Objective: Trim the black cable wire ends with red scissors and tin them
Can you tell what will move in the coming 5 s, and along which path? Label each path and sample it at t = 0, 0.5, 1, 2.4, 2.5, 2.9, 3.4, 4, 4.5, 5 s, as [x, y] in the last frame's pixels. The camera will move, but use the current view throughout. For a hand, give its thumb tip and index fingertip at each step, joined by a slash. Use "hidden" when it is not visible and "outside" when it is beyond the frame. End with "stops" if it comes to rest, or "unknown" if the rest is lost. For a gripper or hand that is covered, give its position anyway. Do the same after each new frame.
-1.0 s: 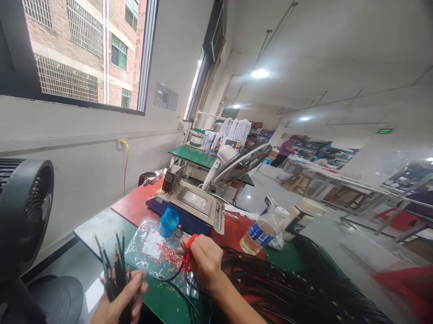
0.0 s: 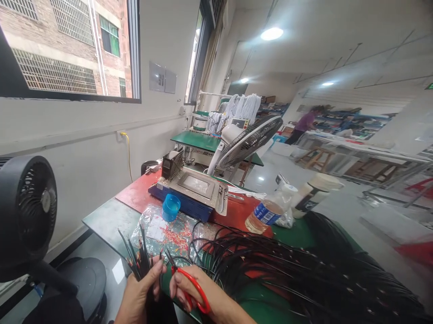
red-handled scissors: [188, 284] [187, 282] [188, 283] [386, 285] [339, 280] [185, 263] [192, 265] [187, 275] [188, 272] [194, 258]
bunch of black cables with stripped ends: [142, 266] [143, 265] [143, 263] [138, 266] [139, 264] [142, 270] [154, 266] [143, 255] [149, 253] [153, 258]
left hand: [162, 258]/[166, 266] [163, 260]/[165, 268] [163, 261]/[164, 261] [152, 259]/[153, 258] [155, 260]/[156, 260] [162, 264]/[160, 278] [173, 265]/[168, 286] [163, 249]/[158, 263] [168, 247]/[166, 258] [171, 255]/[171, 255]
right hand: [176, 268]/[174, 299] [178, 266]/[172, 303] [179, 265]/[172, 304] [368, 269]/[396, 293] unknown

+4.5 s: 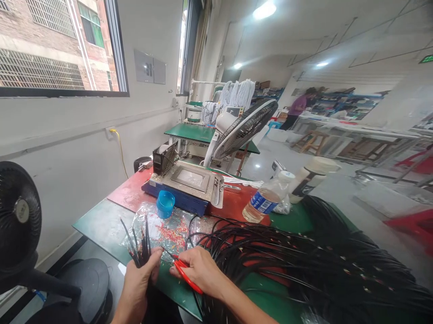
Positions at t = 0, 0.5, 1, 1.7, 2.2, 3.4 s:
red-handled scissors: [183, 272] [188, 258] [183, 264] [186, 263] [186, 266] [163, 297]
bunch of black cables with stripped ends: [141, 256] [146, 261] [148, 268] [149, 270] [152, 274] [143, 271]
left hand: [161, 248]/[160, 259] [164, 256]/[165, 255] [170, 267]/[170, 274] [171, 269]/[173, 280] [173, 273]/[175, 281] [151, 260]/[157, 254]
right hand: [173, 271]/[189, 278] [172, 254]/[179, 271] [168, 267]/[178, 277] [175, 255]/[178, 277] [169, 263]/[177, 277] [164, 299]/[162, 295]

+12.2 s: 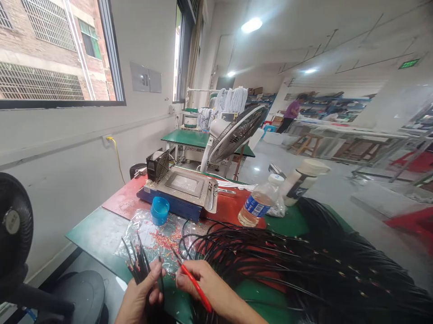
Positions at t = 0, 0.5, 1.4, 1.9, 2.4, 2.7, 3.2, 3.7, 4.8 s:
red-handled scissors: [191, 279] [189, 285] [189, 285] [190, 284] [190, 285] [191, 285] [191, 285] [189, 284] [180, 297]
bunch of black cables with stripped ends: [140, 270] [142, 271] [141, 270] [141, 270] [141, 270] [141, 270] [142, 271] [144, 272] [135, 280]
left hand: [161, 260]/[166, 272] [164, 264]/[166, 269] [163, 264]/[165, 264] [163, 263]/[167, 269] [164, 264]/[166, 262] [165, 265]/[166, 262] [165, 267]/[166, 264] [165, 270]/[164, 267] [155, 271]/[160, 269]
right hand: [173, 281]/[181, 290] [174, 277]/[179, 306] [176, 275]/[179, 309] [177, 272]/[180, 305] [177, 272]/[181, 308] [177, 272]/[180, 307] [177, 273]/[181, 310] [177, 269]/[176, 301] [162, 303]/[162, 315]

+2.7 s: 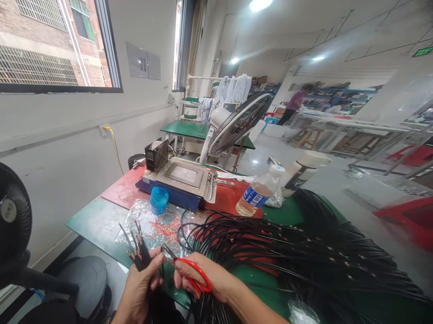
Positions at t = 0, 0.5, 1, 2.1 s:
red-handled scissors: [189, 270] [189, 270] [187, 270] [178, 281]
bunch of black cables with stripped ends: [141, 257] [141, 257] [143, 258] [135, 265]
left hand: [163, 252]/[165, 249] [164, 253]/[164, 251] [164, 256]/[163, 253] [154, 258]/[159, 256]
right hand: [176, 259]/[178, 290] [176, 259]/[180, 292] [175, 255]/[175, 284] [161, 286]/[161, 297]

